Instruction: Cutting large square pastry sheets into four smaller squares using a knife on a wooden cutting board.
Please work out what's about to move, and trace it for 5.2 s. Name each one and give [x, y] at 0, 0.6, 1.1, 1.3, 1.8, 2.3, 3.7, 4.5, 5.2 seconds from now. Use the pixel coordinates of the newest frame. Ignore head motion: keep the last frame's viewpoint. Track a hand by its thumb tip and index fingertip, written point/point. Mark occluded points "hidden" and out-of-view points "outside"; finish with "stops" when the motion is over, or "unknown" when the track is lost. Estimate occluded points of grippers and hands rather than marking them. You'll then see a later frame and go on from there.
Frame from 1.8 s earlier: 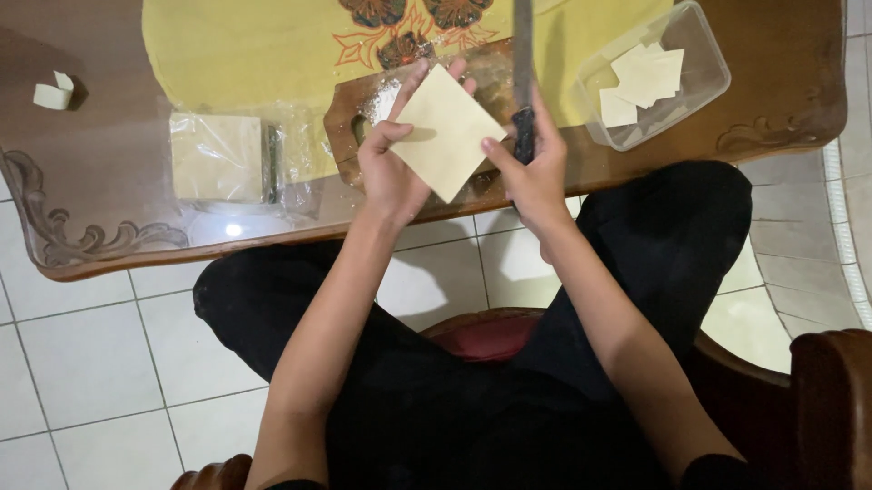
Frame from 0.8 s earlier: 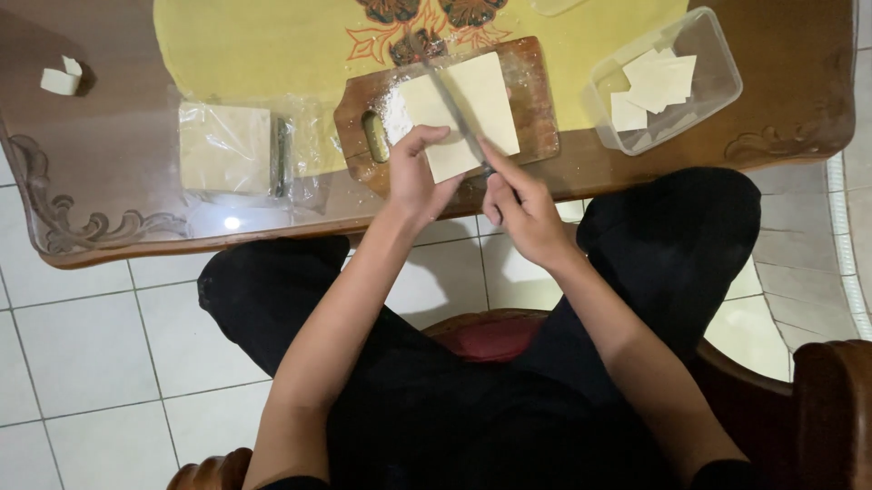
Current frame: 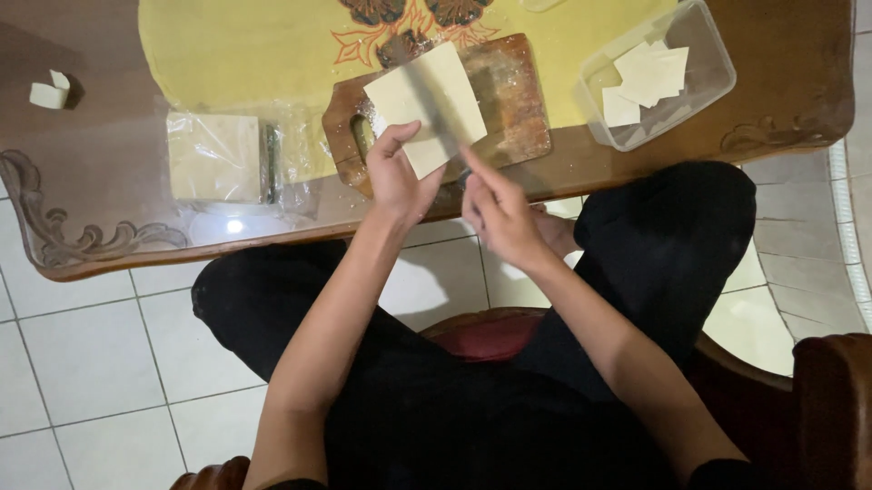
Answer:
square pastry sheet: [425, 109] [443, 118] [443, 118] [444, 120] [431, 110] [422, 111] [411, 104] [433, 128] [446, 131]
black-handled knife: [447, 133] [449, 125] [478, 103] [449, 129] [460, 120] [439, 142] [438, 127] [497, 99] [443, 137]
left hand: [417, 131]/[428, 106] [435, 136]/[450, 113] [440, 129]/[458, 104] [445, 126]/[463, 96] [424, 134]/[438, 103] [406, 137]/[418, 114] [397, 130]/[407, 109] [375, 82]/[439, 71] [432, 147]/[449, 129]
right hand: [474, 180]/[459, 142] [481, 175]/[464, 138] [496, 156]/[485, 119] [478, 175]/[463, 139] [483, 165]/[473, 126] [462, 192]/[448, 156] [466, 176]/[452, 141] [468, 170]/[506, 116] [483, 179]/[460, 142]

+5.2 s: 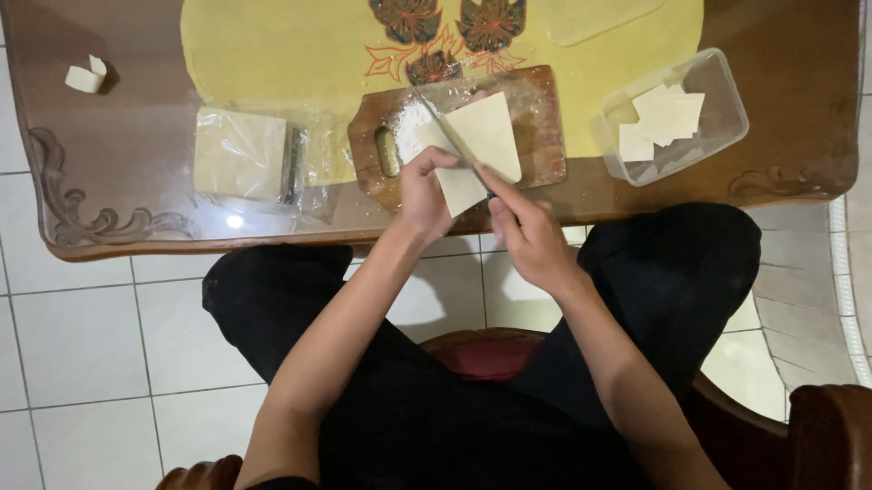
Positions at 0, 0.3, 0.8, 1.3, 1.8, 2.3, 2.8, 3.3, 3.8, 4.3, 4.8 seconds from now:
square pastry sheet: [467, 150] [462, 146] [451, 145] [454, 143] [447, 139] [435, 129] [427, 127] [458, 148] [462, 150] [467, 151] [448, 146]
black-handled knife: [467, 157] [464, 158] [485, 126] [472, 148] [501, 134] [475, 158] [450, 165] [539, 123] [527, 147] [461, 169] [487, 136]
left hand: [452, 164]/[470, 149] [451, 149]/[468, 138] [447, 150]/[468, 137] [447, 143]/[465, 133] [438, 140]/[458, 123] [425, 126]/[439, 99] [421, 138]/[431, 114] [445, 129]/[475, 90] [383, 115]/[446, 89] [463, 153]/[476, 122] [448, 150]/[465, 136]
right hand: [502, 200]/[483, 163] [488, 204]/[475, 165] [505, 177]/[498, 140] [486, 191]/[477, 156] [510, 179]/[507, 141] [485, 210]/[474, 175] [471, 211]/[460, 179] [517, 166]/[540, 122] [481, 196]/[529, 161] [484, 208]/[469, 178] [503, 176]/[494, 140]

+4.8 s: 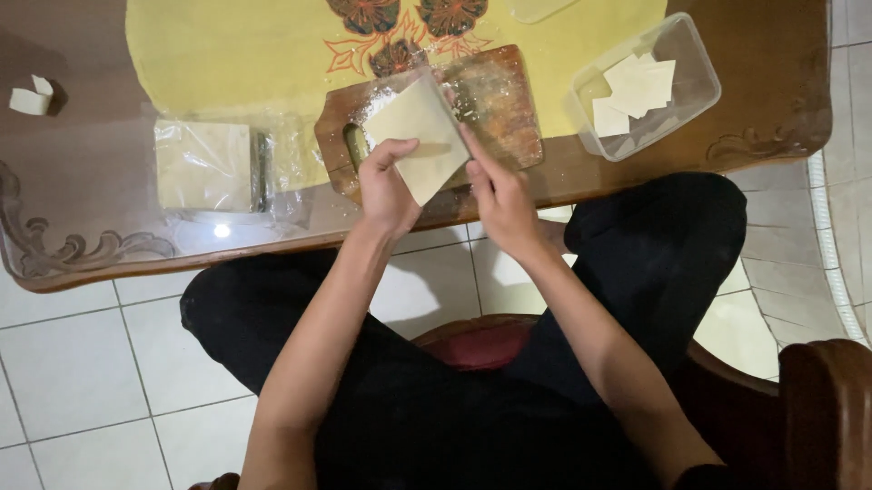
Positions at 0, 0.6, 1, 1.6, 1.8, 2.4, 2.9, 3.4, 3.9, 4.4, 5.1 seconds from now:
square pastry sheet: [417, 139] [414, 133] [410, 132] [416, 131] [414, 133] [427, 152] [431, 149] [439, 137] [424, 133] stops
black-handled knife: [455, 125] [437, 148] [455, 131] [446, 145] [478, 120] [485, 131] [491, 127] [454, 135] [419, 156] [442, 128] [442, 137]
left hand: [417, 143]/[433, 127] [407, 150]/[421, 132] [410, 148]/[421, 126] [413, 146]/[425, 124] [412, 140]/[424, 116] [376, 116]/[420, 78] [355, 148]/[410, 87] [419, 147]/[431, 112] [413, 139]/[432, 91] [410, 144]/[428, 111] [414, 128]/[436, 94]
right hand: [475, 164]/[462, 129] [459, 194]/[446, 159] [471, 170]/[458, 136] [465, 182]/[452, 154] [497, 152]/[489, 121] [448, 193]/[488, 144] [459, 191]/[487, 150] [472, 197]/[469, 154] [459, 204]/[440, 170] [469, 174]/[458, 137] [456, 182]/[443, 146]

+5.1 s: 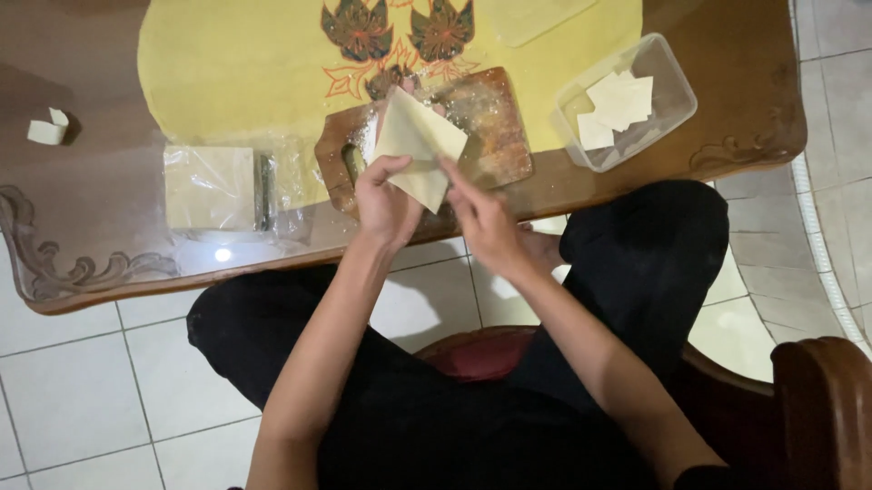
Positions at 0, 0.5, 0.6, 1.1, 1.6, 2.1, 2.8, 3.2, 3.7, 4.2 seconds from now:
square pastry sheet: [418, 144] [414, 145] [415, 143] [421, 148] [414, 142] [417, 144] [420, 147] [428, 148] [400, 138] [380, 126]
black-handled knife: [436, 150] [437, 144] [447, 141] [426, 163] [455, 138] [444, 151] [429, 163] [437, 160] [442, 154] [422, 167]
left hand: [409, 142]/[429, 110] [404, 152]/[422, 121] [408, 154]/[424, 123] [408, 170]/[420, 149] [405, 158]/[418, 126] [410, 156]/[424, 127] [399, 129]/[417, 90] [409, 155]/[438, 91] [387, 150]/[399, 118] [372, 123]/[381, 78]
right hand: [450, 192]/[437, 158] [459, 181]/[444, 148] [466, 181]/[454, 145] [455, 202]/[440, 176] [472, 175]/[461, 146] [473, 177]/[452, 153] [459, 191]/[437, 167] [464, 193]/[440, 163] [468, 185]/[454, 163] [454, 201]/[435, 180]

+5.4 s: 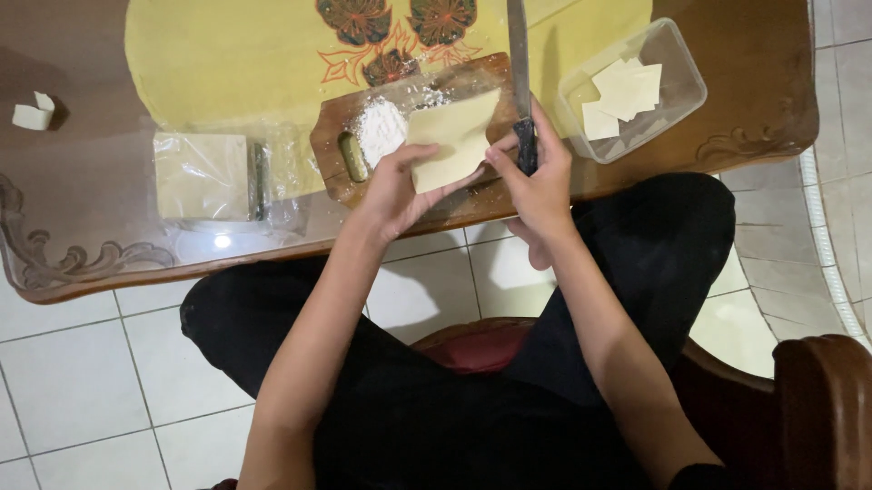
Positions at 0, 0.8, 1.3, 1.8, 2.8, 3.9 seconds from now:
square pastry sheet: [451, 140] [387, 106] [385, 110] [372, 106] [351, 98] [316, 88]
black-handled knife: [522, 95] [428, 134] [465, 130] [451, 129] [476, 144] [483, 137]
left hand: [444, 150]/[452, 126] [370, 107]/[399, 94] [369, 107]/[390, 99] [350, 105]/[364, 98] [325, 88]/[340, 82] [285, 99]/[294, 68]
right hand: [492, 154]/[530, 92] [459, 189]/[446, 155] [475, 173]/[467, 139] [477, 176]/[468, 146] [495, 173]/[480, 146] [491, 169]/[496, 124]

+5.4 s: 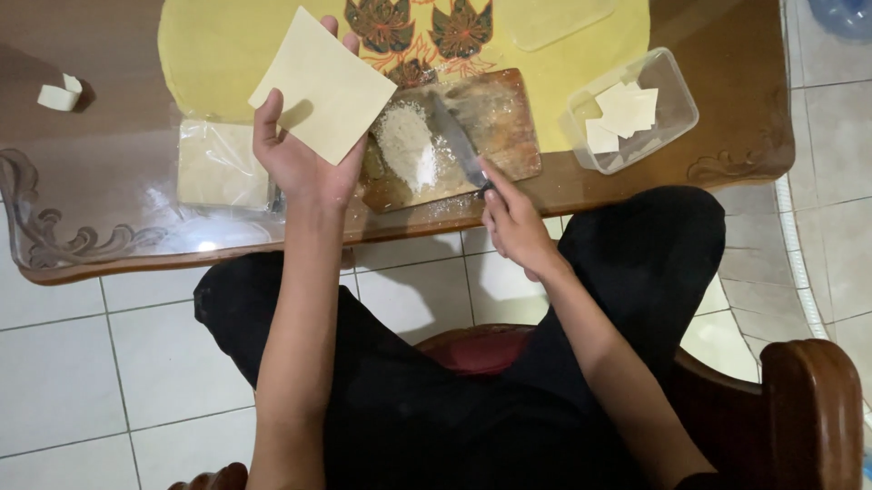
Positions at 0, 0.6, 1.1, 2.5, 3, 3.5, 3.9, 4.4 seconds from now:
square pastry sheet: [322, 86] [338, 95] [338, 96] [487, 143] stops
black-handled knife: [471, 166] [487, 178] [455, 196] [552, 156] [497, 153] [484, 156] stops
left hand: [279, 90]/[311, 32] [314, 97]/[337, 41] [330, 80]/[324, 51] [497, 135]/[472, 85] [476, 210]/[485, 176] [471, 192]/[478, 157] [469, 185]/[478, 152] [470, 186]/[476, 146]
right hand: [489, 193]/[482, 155] [502, 208]/[501, 173] [473, 225]/[465, 189] [559, 189]/[566, 151] [508, 197]/[510, 163] [498, 205]/[495, 168] stops

